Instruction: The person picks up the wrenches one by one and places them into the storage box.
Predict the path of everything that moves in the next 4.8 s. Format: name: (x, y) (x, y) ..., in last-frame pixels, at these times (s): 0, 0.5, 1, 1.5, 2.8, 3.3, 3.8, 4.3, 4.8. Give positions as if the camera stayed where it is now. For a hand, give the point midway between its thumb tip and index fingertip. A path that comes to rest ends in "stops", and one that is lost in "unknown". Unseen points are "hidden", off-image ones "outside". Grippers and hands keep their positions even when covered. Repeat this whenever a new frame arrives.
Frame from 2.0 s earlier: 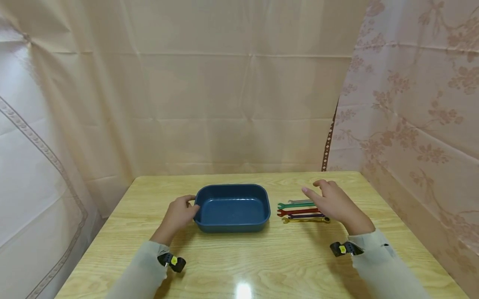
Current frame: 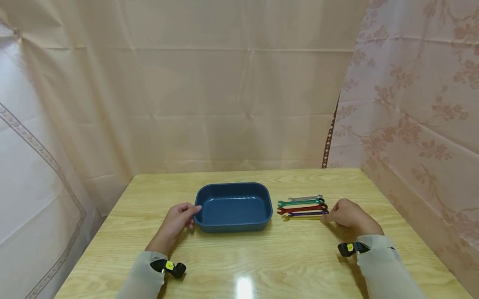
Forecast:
gold wrench: (306, 218) (306, 219) (306, 219) (306, 219) (306, 216) (305, 215) (304, 213) (304, 211) (304, 201)
right hand: (329, 219) (329, 221) (328, 220) (329, 219) (329, 223) (330, 222) (328, 216) (326, 211) (326, 203)

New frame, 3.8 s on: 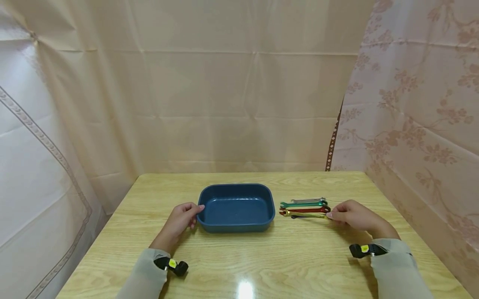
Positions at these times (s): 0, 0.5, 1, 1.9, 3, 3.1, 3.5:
gold wrench: (306, 214) (306, 212) (306, 203) (303, 196) (290, 189) (289, 189) (283, 190)
right hand: (330, 218) (329, 213) (328, 205) (324, 196) (309, 189) (308, 188) (302, 187)

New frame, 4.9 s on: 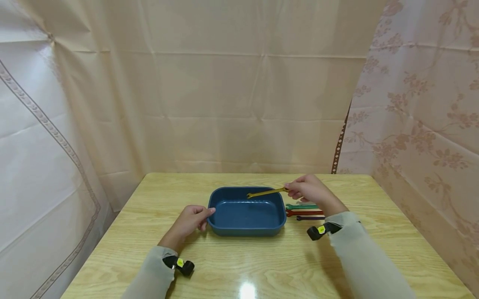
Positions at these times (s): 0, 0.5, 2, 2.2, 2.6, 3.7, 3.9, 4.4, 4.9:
gold wrench: (268, 193) (261, 195) (253, 200) (251, 200) (248, 200) (241, 203) stops
right hand: (286, 187) (278, 189) (269, 194) (269, 195) (268, 195) (260, 198) stops

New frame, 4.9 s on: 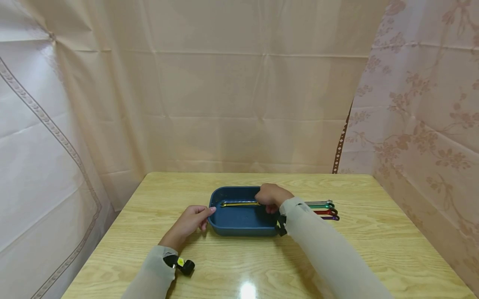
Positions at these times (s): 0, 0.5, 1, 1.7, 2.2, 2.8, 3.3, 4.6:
right hand: (261, 201) (260, 201) (259, 200) (260, 196) (264, 193) (267, 191) (276, 193) (294, 194)

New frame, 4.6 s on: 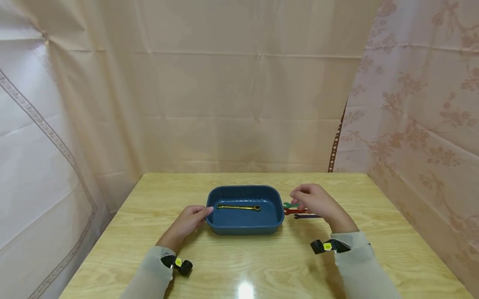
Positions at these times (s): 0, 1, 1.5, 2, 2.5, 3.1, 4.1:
right hand: (291, 193) (314, 192) (322, 197) (332, 202) (336, 207) (336, 210) (333, 214)

